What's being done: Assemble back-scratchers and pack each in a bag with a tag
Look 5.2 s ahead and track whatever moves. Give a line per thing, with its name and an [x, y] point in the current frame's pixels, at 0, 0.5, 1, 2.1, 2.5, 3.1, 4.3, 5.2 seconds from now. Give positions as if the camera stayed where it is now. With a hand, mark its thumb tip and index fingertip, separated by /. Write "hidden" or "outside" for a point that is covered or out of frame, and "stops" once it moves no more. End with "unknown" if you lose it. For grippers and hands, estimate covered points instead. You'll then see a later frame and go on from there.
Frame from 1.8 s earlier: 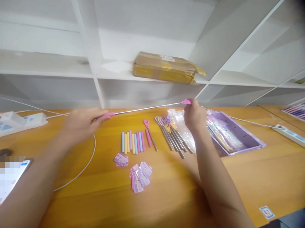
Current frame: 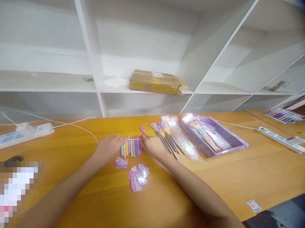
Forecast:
pink telescopic back-scratcher: [130, 140] [131, 155] [131, 142] [145, 147] [145, 147] [144, 150] [132, 161] [130, 158]
left hand: [120, 142]/[118, 145] [124, 156]/[121, 159] [105, 146]/[101, 149] [95, 154]/[95, 156] [95, 153]/[95, 155] [96, 156]/[102, 153] [120, 166]/[127, 163] [119, 164]/[124, 160]
right hand: [142, 140]/[144, 140] [146, 153]/[144, 153] [167, 140]/[164, 141] [195, 143]/[194, 142] [194, 144]/[193, 141] [191, 146]/[188, 143] [147, 159]/[146, 158] [179, 136]/[182, 135]

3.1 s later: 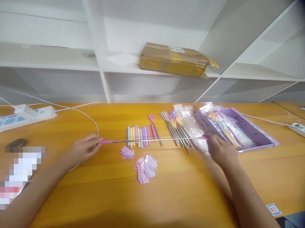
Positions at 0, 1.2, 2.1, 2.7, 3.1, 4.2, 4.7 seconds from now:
pink telescopic back-scratcher: [152, 140] [139, 152] [136, 148] [115, 129] [130, 164] [151, 150] [146, 151]
clear plastic bag: hidden hidden hidden [223, 123] [145, 162] [101, 136] [94, 135]
left hand: [100, 144]/[105, 141] [126, 156]/[133, 153] [124, 154]/[129, 149] [115, 141]/[122, 136] [131, 172]/[140, 163] [111, 142]/[112, 146] [109, 140]/[108, 143]
right hand: [207, 139]/[202, 135] [156, 151]/[155, 149] [193, 128]/[196, 126] [227, 123]/[223, 121] [147, 157]/[144, 152] [155, 154]/[147, 151] [151, 154]/[149, 151]

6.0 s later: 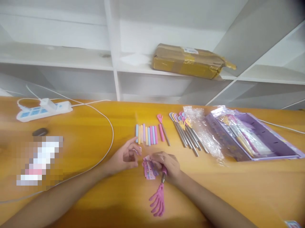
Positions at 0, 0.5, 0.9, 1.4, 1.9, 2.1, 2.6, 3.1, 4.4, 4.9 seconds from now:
pink telescopic back-scratcher: [163, 179] [164, 185] [158, 163] [153, 148] [155, 148] [154, 150] [156, 149] [158, 147] [155, 149] [161, 164]
clear plastic bag: [141, 141] [124, 143] [110, 136] [111, 133] [109, 134] [110, 134] [108, 135] [112, 133] [104, 140] [117, 138]
left hand: [138, 166]/[140, 139] [141, 170]/[147, 157] [137, 150]/[137, 151] [130, 142]/[130, 145] [133, 144]/[133, 145] [134, 145]/[134, 147] [135, 148]/[136, 143] [132, 143]/[132, 142] [135, 146]/[141, 147] [132, 141]/[137, 146]
right hand: [157, 162]/[152, 159] [155, 168]/[148, 168] [154, 156]/[156, 148] [161, 147]/[164, 151] [161, 147]/[160, 149] [159, 149]/[160, 150] [159, 149]/[154, 145] [162, 146]/[158, 146] [158, 150]/[155, 149] [158, 171]/[157, 153]

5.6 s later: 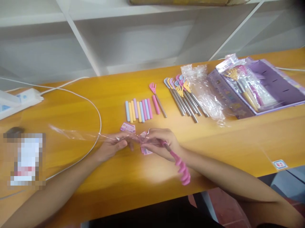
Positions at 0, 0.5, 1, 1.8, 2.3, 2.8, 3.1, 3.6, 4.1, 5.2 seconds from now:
pink telescopic back-scratcher: [169, 149] [160, 163] [155, 133] [154, 123] [149, 125] [149, 126] [147, 127] [146, 130] [138, 131] [126, 131]
clear plastic bag: [100, 136] [103, 127] [86, 134] [87, 131] [86, 127] [90, 127] [89, 125] [87, 126] [85, 125] [103, 125]
left hand: [126, 142]/[137, 140] [129, 148]/[136, 134] [121, 128]/[119, 127] [122, 128]/[120, 128] [118, 126]/[117, 126] [120, 127]/[121, 126] [123, 131]/[123, 128] [127, 135]/[125, 131] [124, 132]/[125, 131] [120, 129]/[123, 128]
right hand: [142, 147]/[142, 145] [153, 143]/[143, 145] [153, 131]/[159, 129] [155, 123]/[155, 125] [152, 126]/[152, 125] [151, 127]/[150, 126] [149, 129]/[148, 127] [147, 131]/[146, 129] [145, 133]/[145, 130] [148, 144]/[150, 139]

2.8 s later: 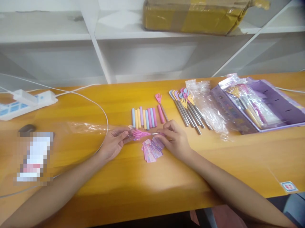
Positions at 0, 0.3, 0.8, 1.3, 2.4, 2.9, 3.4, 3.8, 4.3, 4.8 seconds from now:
pink telescopic back-scratcher: [154, 134] [153, 135] [152, 137] [144, 137] [133, 136] [122, 139] [120, 129] [126, 129] [127, 129] [134, 129]
clear plastic bag: [100, 129] [100, 128] [97, 129] [96, 127] [112, 129] [116, 134] [116, 126] [123, 126] [124, 125] [133, 126]
left hand: [128, 132]/[128, 131] [130, 136]/[129, 133] [134, 140]/[131, 136] [131, 137]/[131, 136] [127, 134]/[130, 133] [144, 155]/[144, 151] [140, 148]/[141, 149] [138, 144]/[139, 147] [142, 148]/[143, 147] [142, 159]/[144, 159]
right hand: [157, 135]/[156, 133] [155, 136]/[154, 134] [153, 138]/[152, 137] [151, 140]/[151, 137] [154, 150]/[155, 146] [144, 157]/[153, 147] [145, 155]/[150, 149] [148, 157]/[143, 155] [149, 159]/[141, 159] [143, 157]/[140, 153]

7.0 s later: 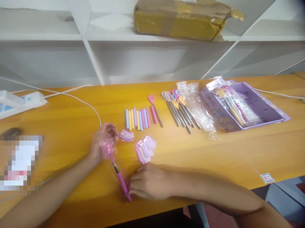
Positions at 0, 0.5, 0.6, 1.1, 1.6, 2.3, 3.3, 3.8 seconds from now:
pink telescopic back-scratcher: [117, 171] [127, 162] [129, 165] [140, 181] [140, 183] [139, 186] stops
clear plastic bag: [116, 167] [126, 159] [128, 162] [139, 179] [139, 181] [138, 182] stops
pink and purple paper tag: hidden hidden [149, 140] [149, 139] [149, 136] [140, 142] [138, 139] [137, 142]
left hand: [106, 125]/[113, 127] [120, 132]/[117, 133] [122, 134]/[117, 134] [132, 146]/[133, 143] [134, 148]/[134, 144] [129, 142]/[131, 144] [121, 139]/[133, 136] [131, 146]/[134, 136]
right hand: [130, 196]/[133, 193] [142, 166]/[144, 164] [148, 147]/[150, 143] [150, 145]/[151, 137] [149, 139]/[152, 138] [144, 145]/[143, 142] [144, 140]/[143, 138] [142, 142]/[142, 141]

